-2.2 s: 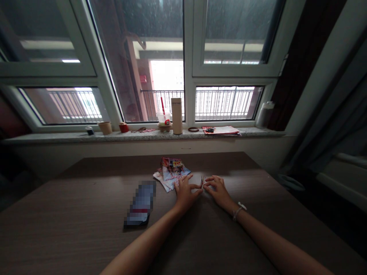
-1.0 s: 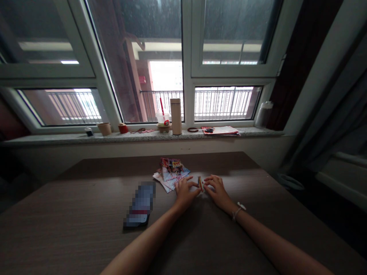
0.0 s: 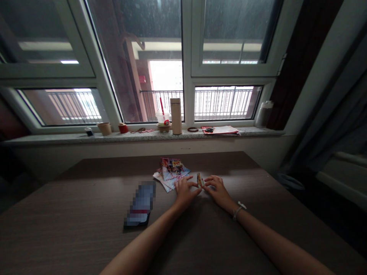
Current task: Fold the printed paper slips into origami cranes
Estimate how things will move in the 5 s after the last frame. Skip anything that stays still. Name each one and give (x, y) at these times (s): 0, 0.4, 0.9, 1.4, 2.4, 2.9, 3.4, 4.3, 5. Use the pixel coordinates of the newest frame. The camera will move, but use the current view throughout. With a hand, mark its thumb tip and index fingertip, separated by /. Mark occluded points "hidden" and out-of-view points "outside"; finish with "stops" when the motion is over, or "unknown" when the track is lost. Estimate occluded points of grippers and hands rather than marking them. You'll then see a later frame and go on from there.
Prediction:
partly folded printed paper crane: (200, 181) (200, 182) (200, 181) (201, 181) (201, 183) (201, 184) (200, 185) (201, 189) (202, 191)

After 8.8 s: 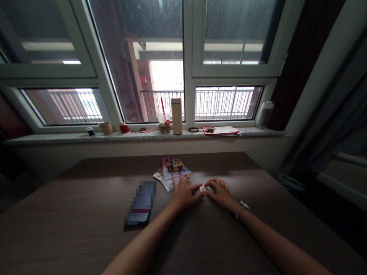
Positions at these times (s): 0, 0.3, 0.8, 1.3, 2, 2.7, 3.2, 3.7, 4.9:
left hand: (203, 194)/(202, 184) (202, 192)/(200, 182) (201, 192)/(200, 186) (200, 192)/(200, 189) (199, 194)/(201, 193) (200, 194)/(200, 193) (200, 194)/(199, 190) stops

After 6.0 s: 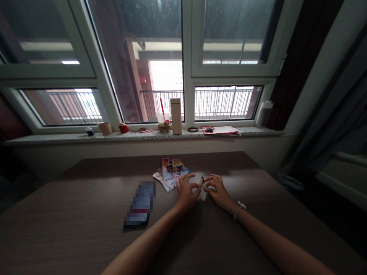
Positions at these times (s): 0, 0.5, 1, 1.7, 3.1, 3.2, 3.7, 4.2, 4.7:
left hand: (199, 189)/(201, 189) (198, 188)/(199, 188) (197, 186)/(197, 182) (191, 185)/(190, 179) (199, 189)/(198, 183) (199, 190)/(198, 182) (198, 189)/(198, 183) (198, 189)/(199, 185) (198, 190)/(199, 189)
right hand: (205, 188)/(204, 190) (205, 187)/(205, 187) (206, 183)/(206, 184) (207, 185)/(206, 187) (205, 187)/(203, 182) (204, 188)/(204, 182) (204, 188)/(203, 183) (205, 187)/(204, 185) (206, 186)/(203, 188)

